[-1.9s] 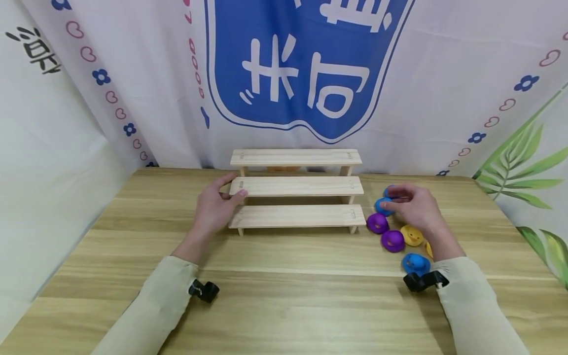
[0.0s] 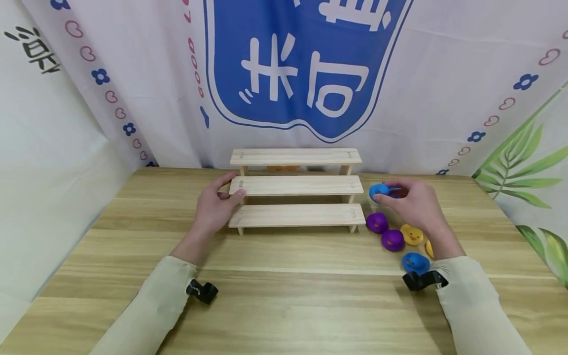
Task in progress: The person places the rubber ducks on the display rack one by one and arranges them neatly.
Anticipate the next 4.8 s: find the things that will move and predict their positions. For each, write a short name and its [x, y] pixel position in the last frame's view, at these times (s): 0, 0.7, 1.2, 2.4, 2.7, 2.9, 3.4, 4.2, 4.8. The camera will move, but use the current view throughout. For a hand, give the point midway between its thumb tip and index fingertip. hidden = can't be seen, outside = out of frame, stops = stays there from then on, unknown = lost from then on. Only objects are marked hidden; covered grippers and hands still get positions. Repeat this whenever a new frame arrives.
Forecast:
blue rubber duck: [379, 192] [375, 184] [361, 174] [305, 153] [295, 151] [287, 150] [276, 151] [262, 152] [262, 151]
right hand: [370, 191] [365, 182] [351, 171] [293, 151] [283, 149] [276, 147] [264, 146] [253, 148] [251, 146]

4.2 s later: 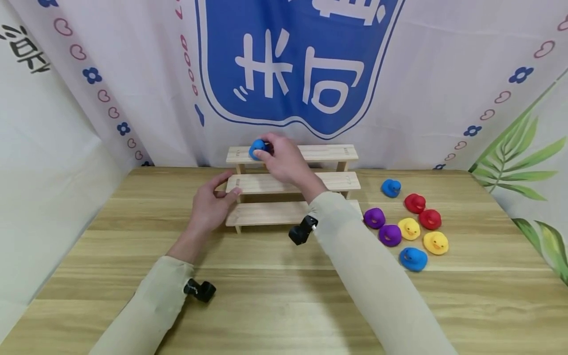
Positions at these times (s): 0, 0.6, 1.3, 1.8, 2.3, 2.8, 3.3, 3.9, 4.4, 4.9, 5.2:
right hand: [248, 146] [247, 144] [249, 139] [271, 146] [303, 149] [337, 151] [365, 154] [389, 159] [388, 168] [387, 177] [384, 184]

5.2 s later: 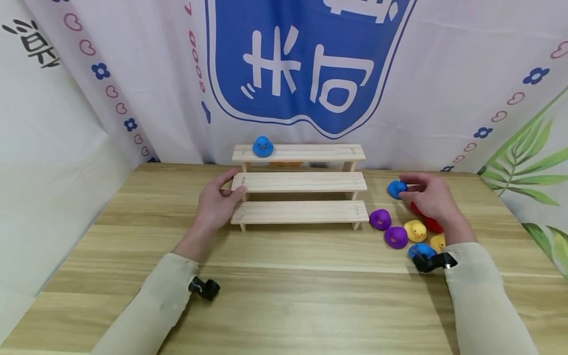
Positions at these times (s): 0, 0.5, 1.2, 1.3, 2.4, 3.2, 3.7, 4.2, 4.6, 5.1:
blue rubber duck: [397, 189] [395, 192] [395, 192] [395, 192] [388, 173] [373, 164] [358, 157] [338, 148] [324, 146] [316, 147]
right hand: [391, 185] [388, 189] [386, 191] [386, 189] [378, 172] [363, 160] [348, 154] [328, 144] [313, 142] [305, 143]

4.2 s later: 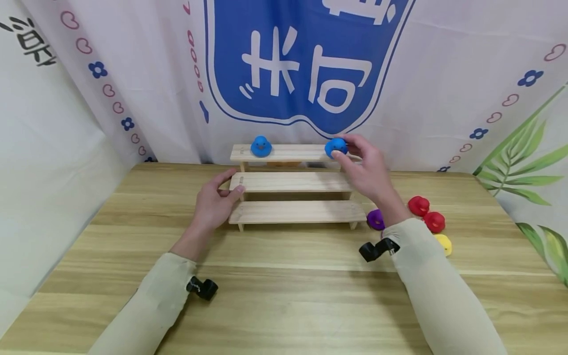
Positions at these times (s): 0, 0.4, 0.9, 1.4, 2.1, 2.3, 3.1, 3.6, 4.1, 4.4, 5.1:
blue rubber duck: [336, 148] [322, 146] [315, 147] [307, 146] stops
right hand: [326, 145] [311, 143] [303, 143] [296, 144] [295, 143] [295, 142] [328, 148] [352, 155] [373, 164] [384, 164] [402, 167]

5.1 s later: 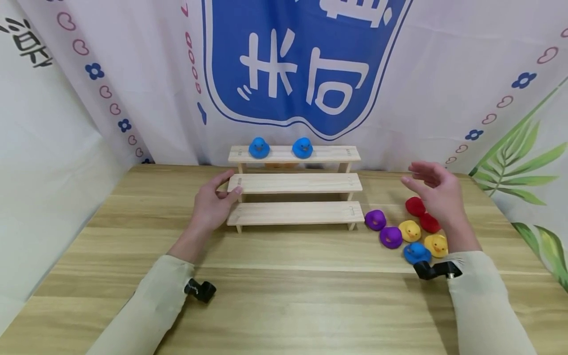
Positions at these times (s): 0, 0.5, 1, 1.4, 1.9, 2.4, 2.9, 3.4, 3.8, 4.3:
red rubber duck: [415, 206] [415, 206] [416, 206] [415, 206] [414, 199] [406, 187] [396, 178] [385, 173] [373, 162] [355, 152]
right hand: [399, 168] [409, 183] [407, 199] [407, 201] [405, 194] [397, 183] [389, 173] [378, 168] [366, 158] [347, 149]

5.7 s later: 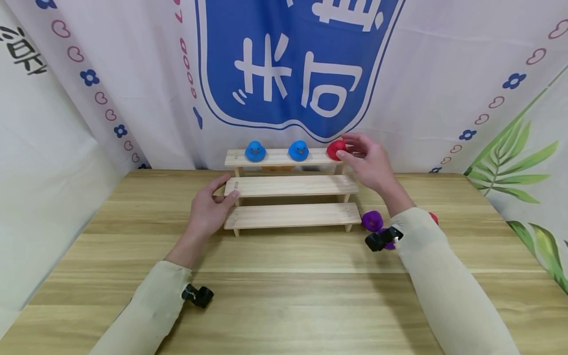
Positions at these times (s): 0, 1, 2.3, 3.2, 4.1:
purple rubber duck: [372, 221] [372, 221] [372, 221] [372, 221] [375, 193]
right hand: [332, 144] [358, 163] [363, 207] [360, 220] [365, 191]

